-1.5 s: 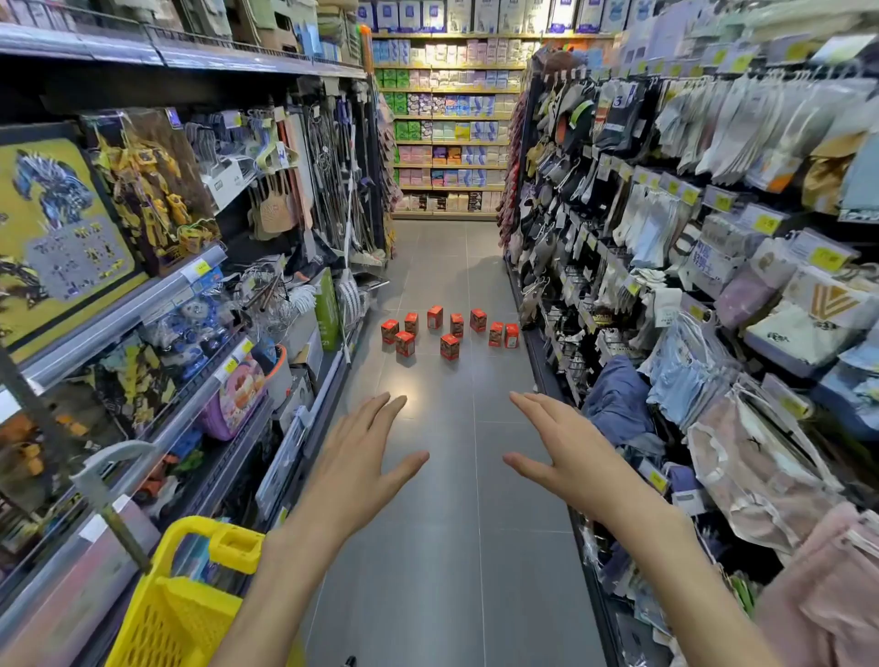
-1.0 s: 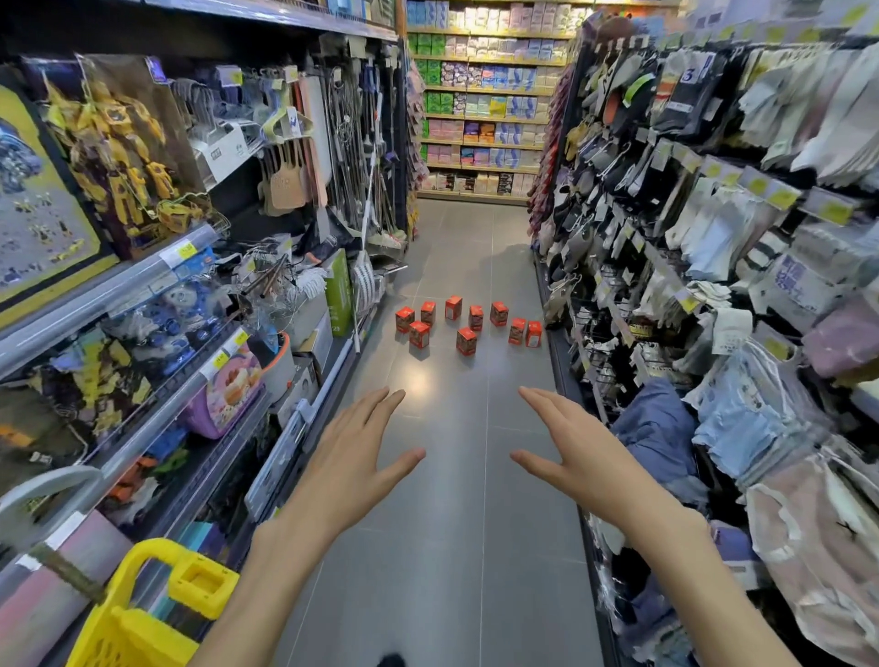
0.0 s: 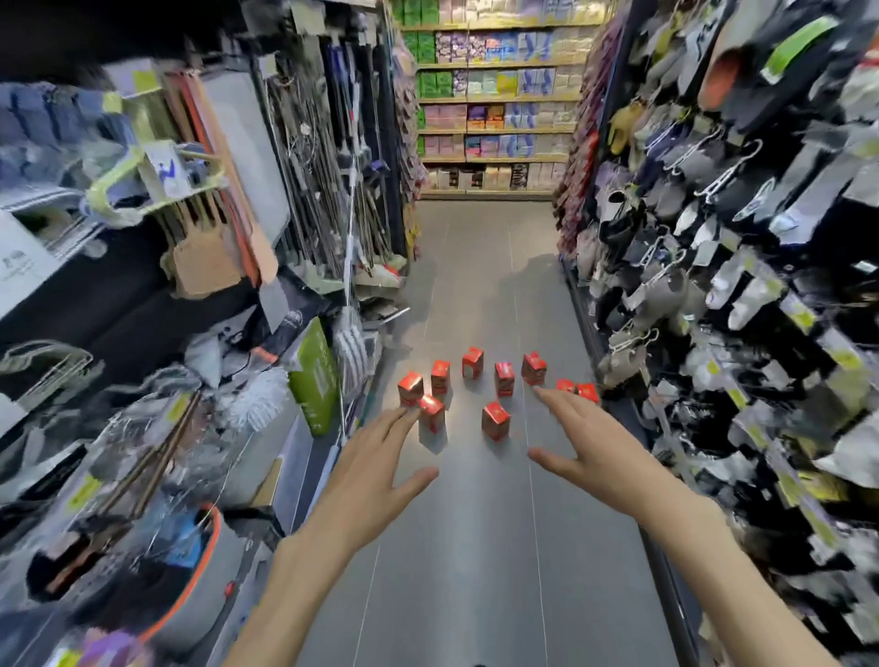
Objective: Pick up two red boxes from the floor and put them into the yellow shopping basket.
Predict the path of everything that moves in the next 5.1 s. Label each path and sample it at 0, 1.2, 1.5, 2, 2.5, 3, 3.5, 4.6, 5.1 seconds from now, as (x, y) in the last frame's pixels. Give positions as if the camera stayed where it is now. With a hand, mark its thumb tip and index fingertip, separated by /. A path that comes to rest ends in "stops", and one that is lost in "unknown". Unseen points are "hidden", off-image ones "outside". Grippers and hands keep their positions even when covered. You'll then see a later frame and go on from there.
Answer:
red box: (431, 413) (431, 413) (431, 413) (435, 406) (443, 404) (433, 313) (395, 217) (443, 526) outside
red box: (496, 419) (496, 419) (496, 419) (496, 419) (493, 418) (476, 304) (432, 198) (375, 402) outside
left hand: (434, 467)/(419, 407) (430, 351)/(435, 334) (425, 396)/(436, 380) (424, 402)/(431, 391) (439, 403)/(440, 390) (432, 312)/(430, 301) (402, 218)/(388, 204) (469, 466)/(414, 543) unknown
right hand: (529, 450)/(536, 386) (477, 316)/(483, 301) (476, 372)/(485, 361) (483, 400)/(495, 383) (488, 418)/(496, 409) (471, 302)/(478, 294) (435, 193)/(432, 183) (407, 376)/(341, 385) unknown

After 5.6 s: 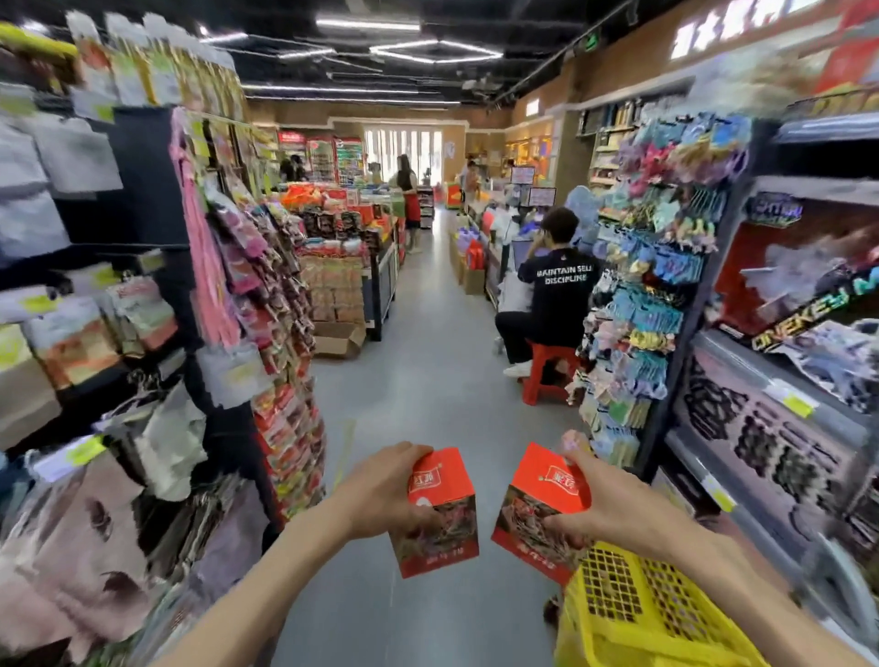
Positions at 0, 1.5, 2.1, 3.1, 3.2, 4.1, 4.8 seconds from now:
red box: (434, 512) (649, 490) (635, 540) (638, 540) (638, 541) (623, 426) hidden
red box: (543, 513) (678, 500) (643, 550) (646, 565) (646, 565) (632, 442) hidden
left hand: (449, 516)/(436, 446) (626, 505)/(660, 504) (610, 543)/(646, 546) (614, 548)/(650, 542) (614, 548)/(650, 542) (674, 476)/(716, 492) outside
right hand: (542, 524)/(552, 461) (648, 515)/(694, 541) (612, 564)/(655, 583) (625, 591)/(663, 591) (625, 591)/(664, 591) (679, 509)/(736, 534) outside

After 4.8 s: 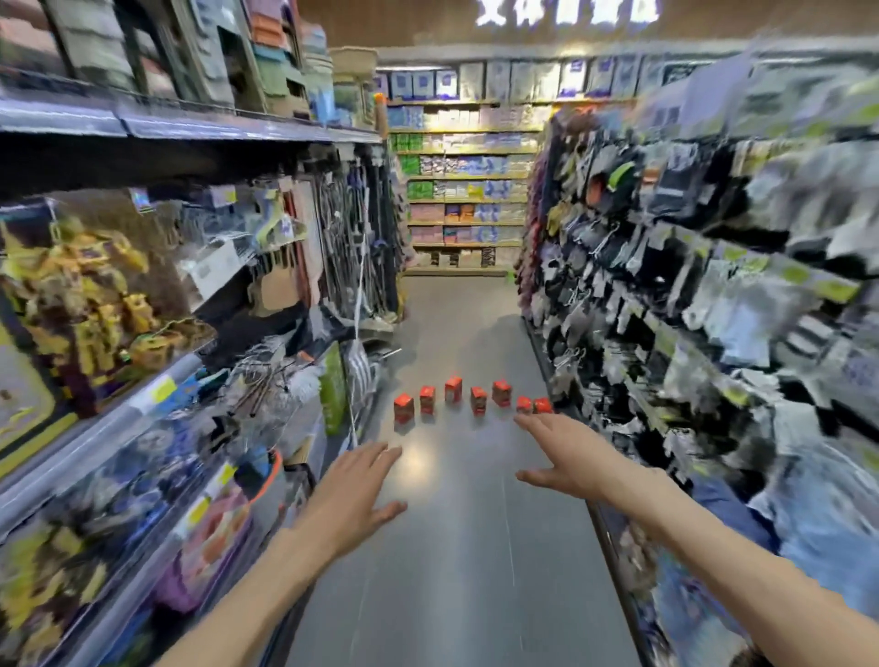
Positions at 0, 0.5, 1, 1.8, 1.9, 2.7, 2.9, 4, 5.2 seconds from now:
red box: (404, 408) (404, 408) (404, 408) (404, 408) (404, 408) (404, 408) (404, 408) (403, 389) (360, 259)
red box: (427, 399) (427, 399) (427, 399) (427, 399) (427, 399) (427, 399) (427, 399) (423, 377) (372, 245)
left hand: (406, 505)/(398, 452) (437, 371)/(429, 342) (428, 299)/(421, 286) (412, 283)/(403, 277) (411, 289)/(403, 286) (411, 392)/(398, 385) (409, 405)/(398, 395) (407, 381)/(397, 376) (373, 249)/(353, 241)
right hand: (514, 473)/(516, 417) (507, 361)/(501, 329) (469, 291)/(466, 271) (433, 272)/(428, 261) (431, 282)/(425, 271) (425, 365)/(416, 357) (428, 379)/(418, 370) (427, 370)/(421, 366) (380, 240)/(363, 234)

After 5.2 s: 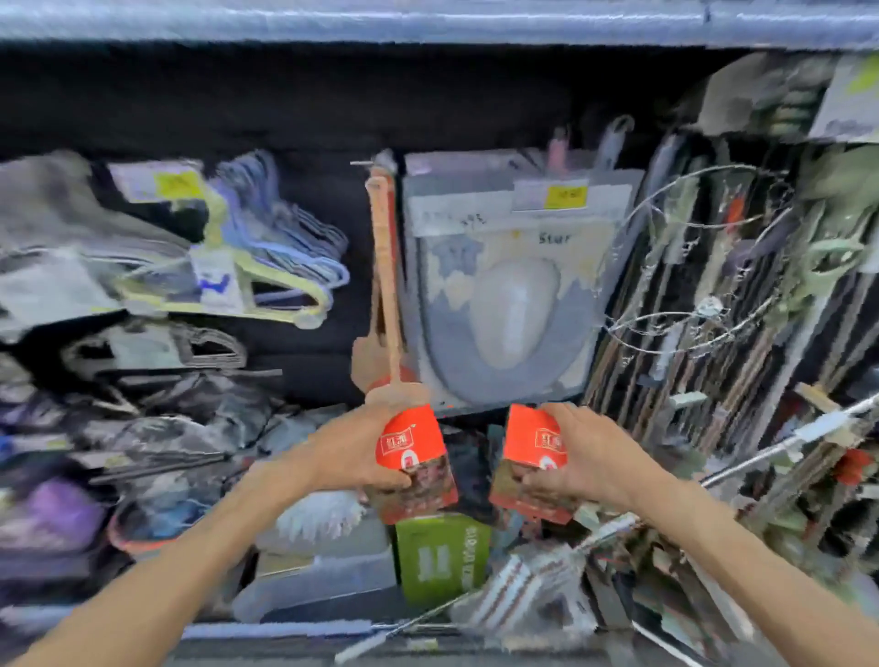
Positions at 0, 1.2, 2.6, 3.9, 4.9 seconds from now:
red box: (413, 462) hidden outside outside outside
red box: (534, 462) hidden outside outside outside

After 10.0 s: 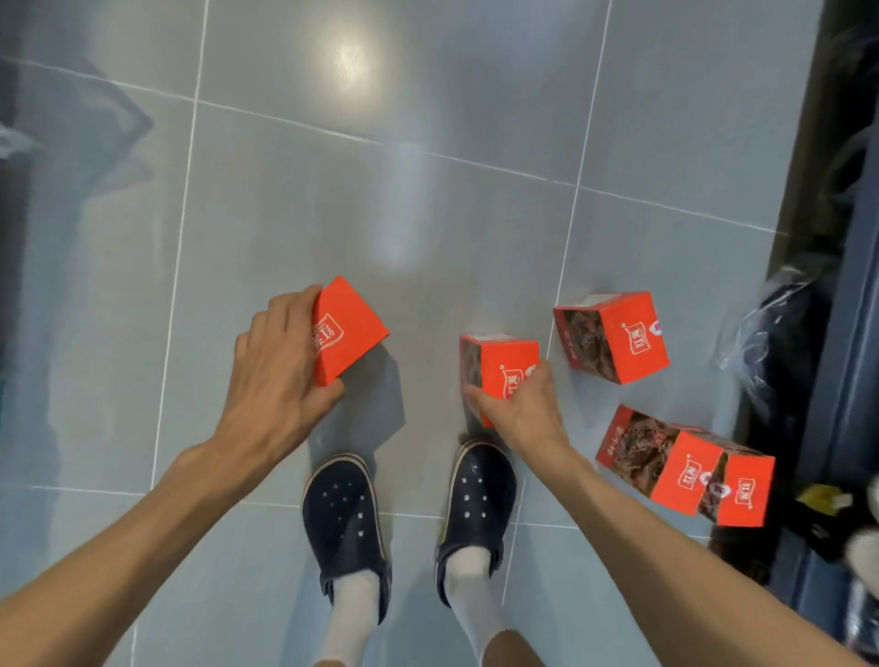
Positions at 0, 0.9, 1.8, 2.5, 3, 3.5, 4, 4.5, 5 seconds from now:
red box: (343, 330) hidden hidden hidden hidden hidden hidden hidden outside

